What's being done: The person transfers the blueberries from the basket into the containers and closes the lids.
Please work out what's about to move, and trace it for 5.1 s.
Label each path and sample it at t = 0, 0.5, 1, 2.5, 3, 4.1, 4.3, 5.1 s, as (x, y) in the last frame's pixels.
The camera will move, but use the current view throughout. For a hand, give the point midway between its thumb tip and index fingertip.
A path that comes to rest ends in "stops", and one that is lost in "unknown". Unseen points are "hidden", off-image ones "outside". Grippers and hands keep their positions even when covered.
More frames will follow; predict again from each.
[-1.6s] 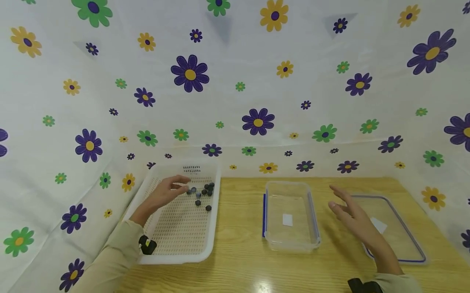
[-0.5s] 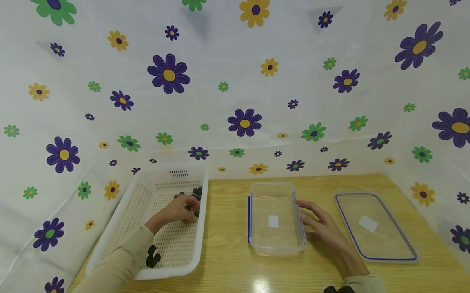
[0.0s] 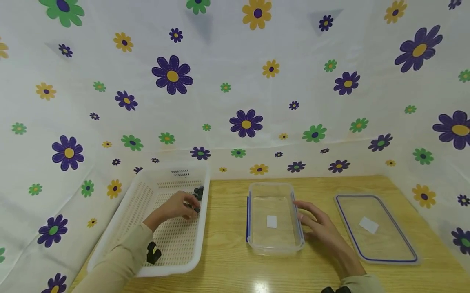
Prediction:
dark blueberry: (197, 209) (192, 194) (213, 191) (272, 223) stops
left hand: (201, 208) (196, 193) (218, 190) (270, 210) (263, 203) (183, 174) (181, 179) (182, 195)
right hand: (295, 206) (288, 204) (287, 204) stops

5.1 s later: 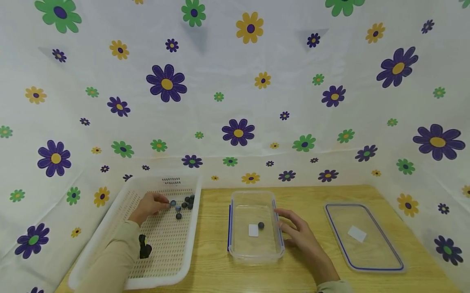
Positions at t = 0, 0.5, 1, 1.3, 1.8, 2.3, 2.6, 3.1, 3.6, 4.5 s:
blueberry: (167, 206) (166, 202) (181, 180) (193, 177) (223, 192) (239, 200) (245, 209) (267, 231) stops
left hand: (172, 203) (172, 196) (183, 178) (194, 176) (223, 191) (241, 199) (247, 207) (246, 209) (246, 202) (190, 184)

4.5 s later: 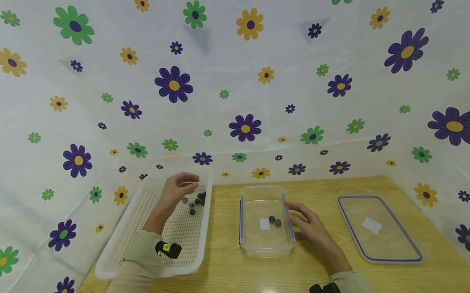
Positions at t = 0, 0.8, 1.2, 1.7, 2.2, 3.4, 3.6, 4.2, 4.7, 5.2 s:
dark blueberry: (192, 212) (193, 212) (193, 211) (200, 192) (227, 193) (254, 203) (271, 226) stops
left hand: (200, 180) (199, 208) (196, 211) (202, 191) (234, 192) (261, 202) (261, 201) (249, 188) (209, 169) (195, 173)

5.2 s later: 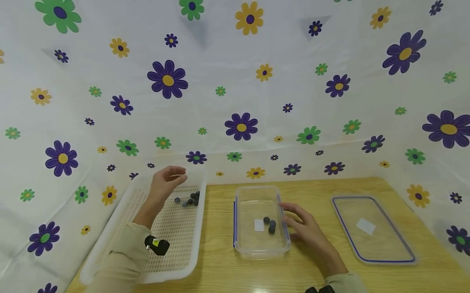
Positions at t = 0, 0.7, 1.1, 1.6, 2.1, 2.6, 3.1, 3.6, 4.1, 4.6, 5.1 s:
dusty blue blueberry: (177, 200) (177, 200) (177, 200) (179, 192) (196, 181) (218, 180) (241, 190) (250, 203) (253, 208) (260, 225) (260, 225)
left hand: (188, 172) (180, 194) (182, 199) (184, 189) (200, 179) (223, 179) (244, 190) (253, 203) (255, 206) (255, 206) (249, 197)

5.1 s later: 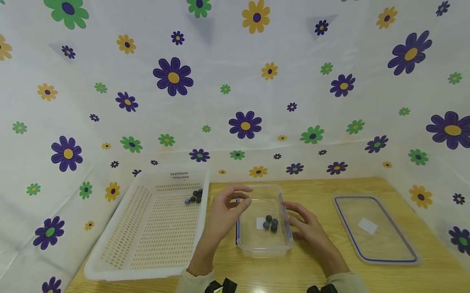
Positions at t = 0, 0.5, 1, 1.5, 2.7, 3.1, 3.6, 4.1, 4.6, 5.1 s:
pale blue blueberry: (187, 202) (187, 202) (187, 202) (187, 202) (186, 200) (187, 191) (192, 174) (208, 181) (237, 193) (248, 197)
left hand: (252, 194) (217, 175) (191, 164) (186, 177) (191, 199) (192, 188) (195, 173) (211, 181) (239, 191) (249, 196)

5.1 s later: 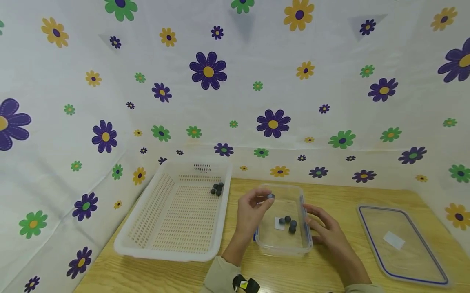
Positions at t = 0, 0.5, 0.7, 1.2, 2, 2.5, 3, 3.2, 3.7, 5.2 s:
pale blue blueberry: (270, 196) (274, 204) (274, 206) (280, 229) stops
dark blueberry: (213, 191) (213, 191) (213, 191) (213, 191) (213, 191) (213, 191) (213, 191) (213, 191) (213, 191) (265, 190)
left hand: (272, 195) (276, 202) (276, 203) (277, 205) (248, 172) (217, 168) (214, 188) (216, 190) (214, 189) (265, 190)

